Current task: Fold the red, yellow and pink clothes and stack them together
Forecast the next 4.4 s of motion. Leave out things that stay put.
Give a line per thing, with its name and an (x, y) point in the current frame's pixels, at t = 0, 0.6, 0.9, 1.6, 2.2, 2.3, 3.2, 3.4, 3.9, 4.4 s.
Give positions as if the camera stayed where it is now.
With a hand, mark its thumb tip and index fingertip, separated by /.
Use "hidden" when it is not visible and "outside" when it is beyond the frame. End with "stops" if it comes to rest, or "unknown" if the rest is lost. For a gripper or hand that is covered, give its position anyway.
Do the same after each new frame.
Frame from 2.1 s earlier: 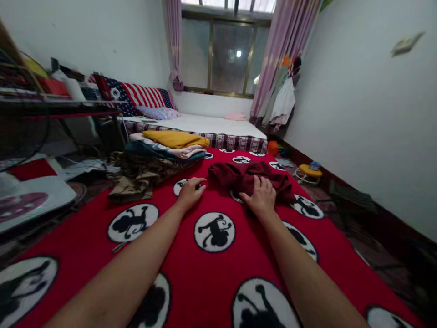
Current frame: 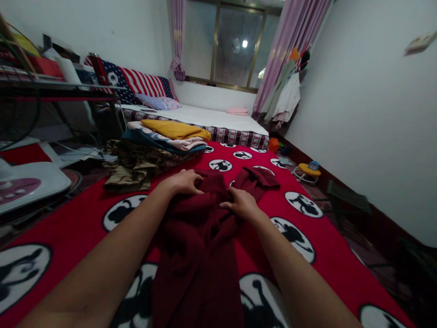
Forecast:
dark red sweatshirt: (201, 232) (240, 214) (242, 224) (215, 228) (214, 234) (213, 234) (209, 225) (204, 225) (210, 229) (232, 187)
left hand: (203, 194)/(203, 183) (221, 183)/(223, 171) (221, 220)/(227, 203) (198, 181)/(194, 170) (239, 181)/(240, 148) (228, 195)/(237, 172) (116, 117)/(82, 93) (171, 133)/(170, 113) (187, 196)/(189, 185) (212, 136)/(211, 125)
right hand: (221, 205)/(225, 194) (282, 177)/(285, 165) (262, 178)/(266, 169) (254, 188)/(261, 176) (241, 172)/(240, 172) (235, 172)/(235, 168) (313, 170)/(318, 165) (285, 165)/(286, 157) (243, 203)/(245, 197) unknown

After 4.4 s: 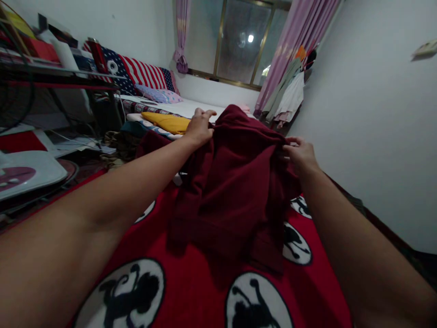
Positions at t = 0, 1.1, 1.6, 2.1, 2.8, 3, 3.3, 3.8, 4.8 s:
dark red sweatshirt: (232, 187) (240, 193) (245, 216) (238, 213) (235, 215) (235, 215) (238, 215) (228, 213) (219, 210)
left hand: (215, 134)/(214, 122) (166, 191)/(174, 186) (221, 199)/(224, 199) (231, 192)/(228, 181) (211, 181)/(217, 169) (214, 182)/(219, 172) (220, 186)/(223, 179) (221, 186)/(224, 180) (202, 159)/(201, 157)

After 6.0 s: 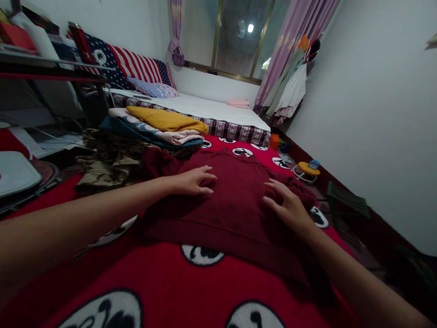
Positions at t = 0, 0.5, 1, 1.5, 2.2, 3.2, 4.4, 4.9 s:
dark red sweatshirt: (232, 205) (230, 204) (230, 227) (221, 212) (230, 218) (223, 225) (251, 225) (236, 217)
left hand: (211, 193)/(216, 180) (157, 217)/(180, 218) (152, 253)/(166, 242) (158, 180)/(146, 177) (189, 83)/(195, 69) (154, 236)/(152, 226) (231, 217)/(234, 217) (206, 179)/(210, 175)
right hand: (265, 198)/(264, 184) (300, 258)/(273, 244) (305, 293)/(282, 264) (226, 214)/(221, 212) (229, 215)/(225, 217) (247, 200)/(244, 190) unknown

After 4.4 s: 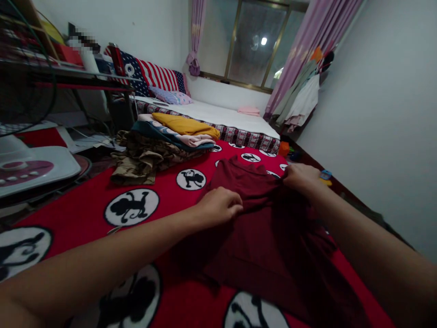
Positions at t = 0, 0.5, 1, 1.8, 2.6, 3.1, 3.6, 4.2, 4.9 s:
dark red sweatshirt: (256, 223) (242, 217) (241, 225) (251, 218) (252, 224) (251, 228) (267, 234) (252, 224) (247, 223)
left hand: (238, 212)/(240, 213) (216, 179)/(220, 175) (205, 178)/(209, 176) (206, 178)/(210, 176) (213, 185)/(215, 180) (221, 190)/(227, 189) (235, 207)/(237, 192) (207, 164)/(211, 164) (210, 176)/(215, 172)

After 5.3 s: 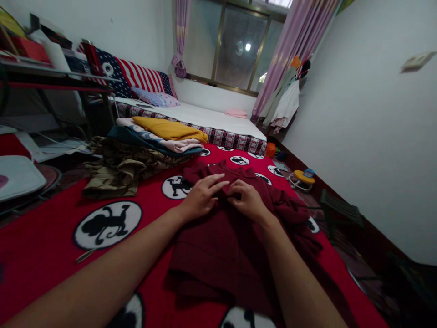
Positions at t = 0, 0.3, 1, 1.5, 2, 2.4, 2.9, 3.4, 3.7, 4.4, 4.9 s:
left hand: (216, 197)/(228, 183) (211, 198)/(220, 194) (203, 179)/(204, 180) (203, 195)/(197, 200) (188, 181)/(185, 175) (165, 155)/(166, 152) (174, 185)/(176, 173) (176, 183)/(167, 177) (168, 185)/(172, 172) (225, 175)/(227, 156) (218, 208)/(227, 203)
right hand: (230, 199)/(227, 198) (239, 206)/(231, 199) (260, 193)/(256, 189) (247, 197)/(247, 201) (241, 197)/(247, 179) (248, 188)/(247, 185) (221, 202)/(222, 204) (241, 186)/(240, 189) (250, 182)/(249, 183) (217, 188)/(229, 172) (253, 189)/(260, 182)

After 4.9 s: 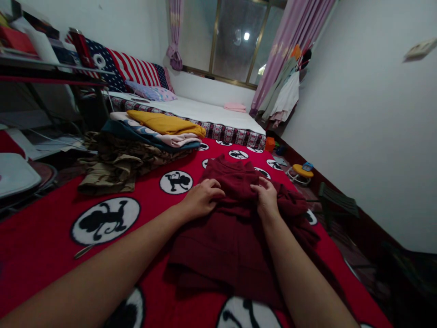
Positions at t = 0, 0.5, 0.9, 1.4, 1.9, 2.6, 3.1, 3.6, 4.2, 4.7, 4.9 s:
dark red sweatshirt: (239, 223) (239, 223) (238, 224) (238, 222) (242, 226) (244, 226) (252, 228) (245, 225) (233, 221) (232, 222) (227, 217)
left hand: (216, 202)/(226, 197) (227, 197)/(222, 204) (222, 198)/(225, 199) (221, 190)/(220, 200) (226, 194)/(219, 201) (227, 208)/(231, 197) (227, 208)/(231, 197) (226, 199)/(229, 196) (219, 195)/(216, 200) unknown
right hand: (252, 183)/(259, 176) (258, 184)/(254, 178) (230, 179)/(231, 175) (239, 169)/(241, 169) (264, 188)/(264, 186) (272, 196)/(272, 190) (304, 200)/(301, 200) unknown

